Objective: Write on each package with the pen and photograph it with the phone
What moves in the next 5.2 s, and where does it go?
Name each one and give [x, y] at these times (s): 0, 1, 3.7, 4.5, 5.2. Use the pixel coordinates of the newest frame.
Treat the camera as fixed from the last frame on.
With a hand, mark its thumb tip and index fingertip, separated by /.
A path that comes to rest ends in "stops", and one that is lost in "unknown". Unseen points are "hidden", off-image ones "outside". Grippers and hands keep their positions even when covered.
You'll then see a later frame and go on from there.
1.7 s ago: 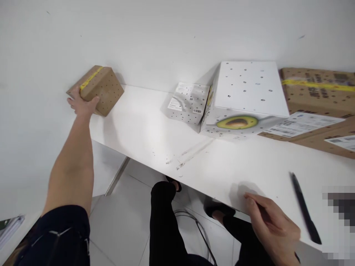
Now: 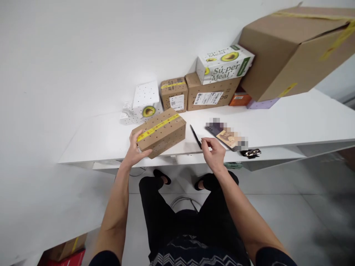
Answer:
brown cardboard box with yellow tape: [159, 133] [166, 138] [167, 138] [166, 139] [167, 133]
left hand: [152, 150]/[141, 130] [148, 146]/[149, 141] [131, 161]/[131, 157] [136, 156]/[137, 146] unknown
right hand: [203, 141]/[200, 140] [183, 143]/[186, 132] [185, 148]/[191, 133] [190, 147]/[195, 130] [187, 142]/[195, 127]

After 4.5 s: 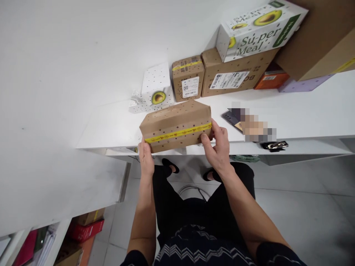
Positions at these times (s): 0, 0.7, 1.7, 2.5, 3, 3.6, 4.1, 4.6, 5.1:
brown cardboard box with yellow tape: [176, 126] [177, 121] [176, 119] [175, 119] [171, 120] [173, 119] stops
black pen: hidden hidden [209, 127] [239, 120] [193, 103] [186, 105] [185, 107] [185, 107] [239, 110]
right hand: [203, 136]/[210, 117] [200, 130]/[209, 114] [208, 130]/[208, 123] [242, 114]/[236, 118] [177, 102]/[180, 109] [173, 113]/[176, 119] [171, 114]/[176, 121] [172, 114]/[176, 121] [224, 102]/[219, 99]

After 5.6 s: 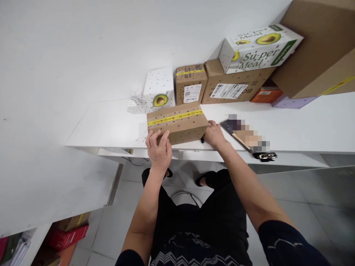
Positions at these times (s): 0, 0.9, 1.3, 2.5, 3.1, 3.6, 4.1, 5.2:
brown cardboard box with yellow tape: [177, 123] [176, 123] [177, 122] hidden hidden [177, 120] [176, 123] [124, 129]
smartphone with patterned case: [243, 134] [249, 147] [198, 174] [178, 156] [177, 156] [179, 156] [234, 149] [244, 134]
right hand: [204, 131]/[199, 126] [248, 148]/[240, 142] [205, 163]/[181, 165] [187, 145]/[163, 146] [187, 146]/[162, 146] [188, 145]/[165, 147] [250, 144]/[226, 138] [223, 133]/[230, 127]

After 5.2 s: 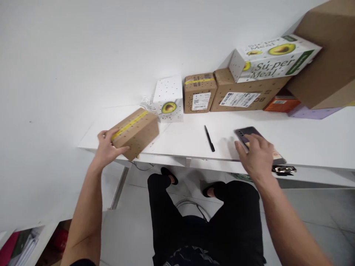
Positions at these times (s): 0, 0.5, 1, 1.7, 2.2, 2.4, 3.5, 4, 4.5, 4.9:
brown cardboard box with yellow tape: [134, 133] [95, 126] [91, 119] stops
black pen: [209, 138] [209, 138] [209, 138] [209, 138] [209, 138] [209, 136] [226, 135] [197, 138] [192, 155] [214, 137]
small flat white Super Meal box: [146, 104] [146, 104] [146, 104] [144, 111] [164, 137] [187, 143] [188, 138] [182, 141] [176, 142] [180, 138]
left hand: [129, 148]/[119, 130] [97, 132]/[82, 128] [129, 112]/[120, 110] [154, 119]/[145, 112] [177, 147]/[163, 137] [200, 154]/[182, 139] [194, 149]/[184, 139] [167, 150]/[169, 149] [167, 149]/[157, 141] [176, 155]/[176, 147]
right hand: [234, 142]/[241, 136] [188, 147]/[186, 146] [190, 147]/[187, 148] [191, 146]/[189, 148] [192, 146]/[189, 148] [208, 139]/[206, 136] [221, 139]/[227, 133] [193, 134]/[190, 136] [190, 153]/[185, 148] [212, 134]/[208, 133]

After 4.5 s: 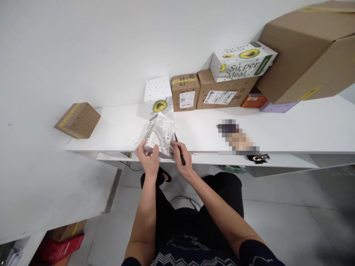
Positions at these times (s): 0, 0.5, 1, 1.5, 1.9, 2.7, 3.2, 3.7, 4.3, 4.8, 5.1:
black pen: [180, 149] [199, 133] [203, 133] [195, 129] [210, 124] [188, 121] [186, 121] [185, 121] [195, 118] [201, 132] [199, 130]
small flat white Super Meal box: [161, 135] [165, 132] [174, 137] [173, 138] [181, 136] [177, 135] [178, 135] [178, 134] [178, 134] [180, 133] [181, 133]
left hand: [156, 145]/[147, 139] [166, 151]/[166, 143] [185, 161]/[189, 152] unknown
right hand: [177, 147]/[173, 143] [196, 129]/[194, 129] [199, 129]/[198, 129] [188, 129]/[189, 126] [204, 118]/[205, 121] [182, 122]/[183, 123] [181, 122]/[181, 125] [181, 123]/[181, 125] [192, 116]/[191, 117] [205, 133]/[198, 127] [216, 135]/[220, 124]

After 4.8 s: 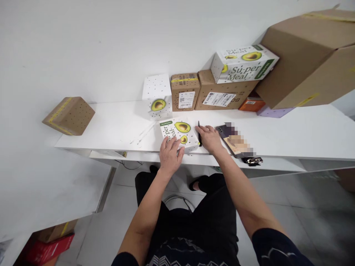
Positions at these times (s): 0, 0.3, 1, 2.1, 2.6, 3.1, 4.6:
smartphone with patterned case: [235, 140] [234, 140] [232, 139] [179, 135] [179, 134] [179, 135] [232, 139]
small flat white Super Meal box: [178, 134] [178, 134] [178, 135] [164, 128] [164, 128] [164, 128] [175, 139]
left hand: [182, 147]/[181, 140] [182, 148]/[181, 140] [182, 148]/[181, 140] [181, 149]/[176, 136] [181, 149]/[179, 137] [181, 150]/[176, 138] [163, 148]/[159, 150]
right hand: [202, 134]/[195, 128] [213, 137]/[217, 126] [232, 139]/[229, 134] [186, 128]/[169, 129] [185, 127]/[169, 128] [185, 127]/[170, 128] [218, 136]/[225, 131]

